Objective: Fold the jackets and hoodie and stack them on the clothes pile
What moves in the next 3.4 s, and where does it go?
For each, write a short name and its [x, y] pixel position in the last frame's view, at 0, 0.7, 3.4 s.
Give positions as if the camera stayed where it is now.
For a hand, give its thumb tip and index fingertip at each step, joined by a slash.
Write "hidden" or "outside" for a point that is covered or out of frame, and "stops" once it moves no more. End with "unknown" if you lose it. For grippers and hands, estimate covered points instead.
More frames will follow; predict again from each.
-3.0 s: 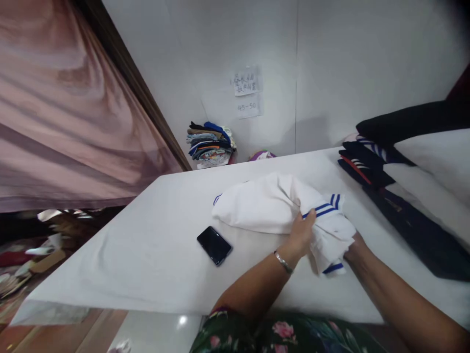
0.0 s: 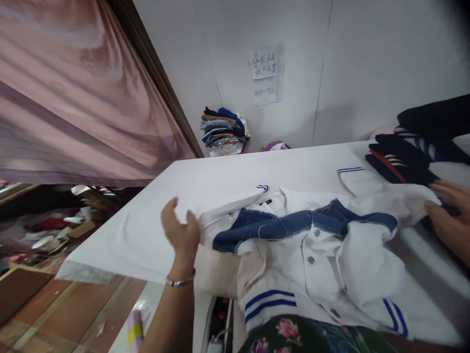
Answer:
white jacket with blue denim panel: [312, 245] [311, 250] [322, 180]
left hand: [193, 210]/[178, 197] [184, 190]/[178, 179] [216, 62]/[204, 69]
right hand: [416, 203]/[420, 187] [332, 201]/[332, 194] outside

